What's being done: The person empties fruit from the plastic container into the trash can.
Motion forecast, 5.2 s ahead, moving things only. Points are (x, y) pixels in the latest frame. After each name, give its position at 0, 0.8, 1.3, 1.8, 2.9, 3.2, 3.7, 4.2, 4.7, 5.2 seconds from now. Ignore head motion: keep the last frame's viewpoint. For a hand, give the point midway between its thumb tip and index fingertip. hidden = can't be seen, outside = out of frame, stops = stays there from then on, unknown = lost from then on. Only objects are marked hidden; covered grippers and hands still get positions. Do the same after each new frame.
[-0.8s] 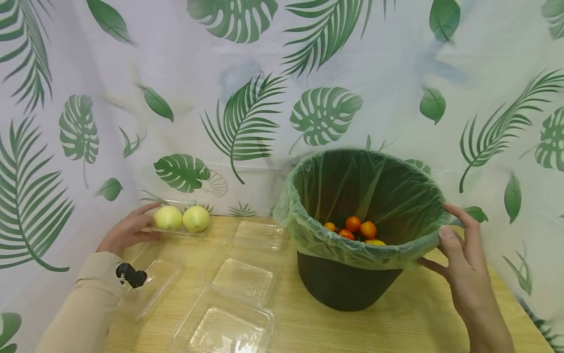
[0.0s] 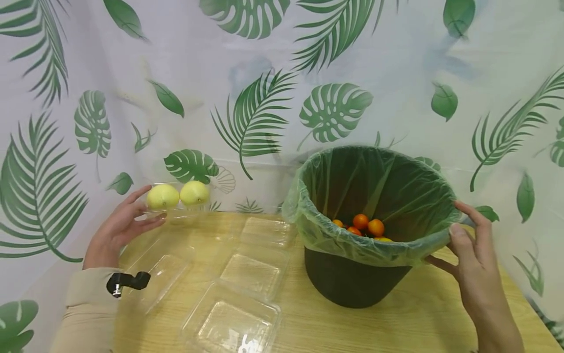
clear plastic fruit container: (179, 201) (180, 193) (177, 187) (179, 183) (213, 181) (222, 178) (247, 164) (282, 164) (298, 170) (309, 172)
pale yellow round fruit: (163, 198) (162, 194) (157, 189) (159, 186) (191, 182) (200, 177) (223, 159) (255, 158) (273, 165) (291, 170)
pale yellow round fruit with stem: (195, 194) (197, 182) (194, 175) (197, 171) (234, 168) (244, 166) (270, 153) (301, 156) (317, 165) (331, 171)
left hand: (171, 197) (168, 196) (162, 190) (161, 187) (187, 184) (195, 180) (218, 162) (249, 161) (269, 166) (288, 171)

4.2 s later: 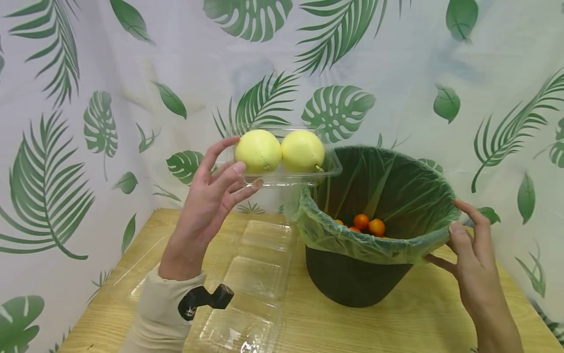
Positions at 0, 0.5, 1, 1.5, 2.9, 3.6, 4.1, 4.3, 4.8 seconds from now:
clear plastic fruit container: (284, 158) (299, 164) (309, 166) (314, 164) (319, 166) (318, 166) (317, 168) (313, 163) (285, 151)
pale yellow round fruit: (258, 152) (277, 158) (293, 163) (303, 167) (314, 178) (321, 181) (358, 198) (359, 227) (359, 227)
pale yellow round fruit with stem: (302, 151) (317, 160) (331, 166) (336, 171) (341, 175) (347, 177) (362, 232) hidden hidden
left hand: (252, 155) (271, 160) (289, 165) (299, 170) (315, 186) (325, 193) (326, 192) (324, 190) (273, 170)

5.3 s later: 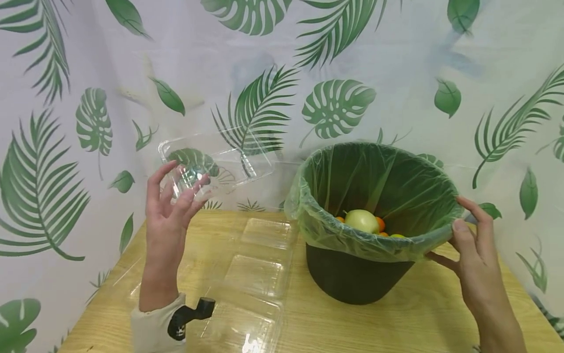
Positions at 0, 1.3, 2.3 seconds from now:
clear plastic fruit container: (216, 162) (193, 223) (195, 227)
left hand: (203, 175) (191, 201) (186, 203)

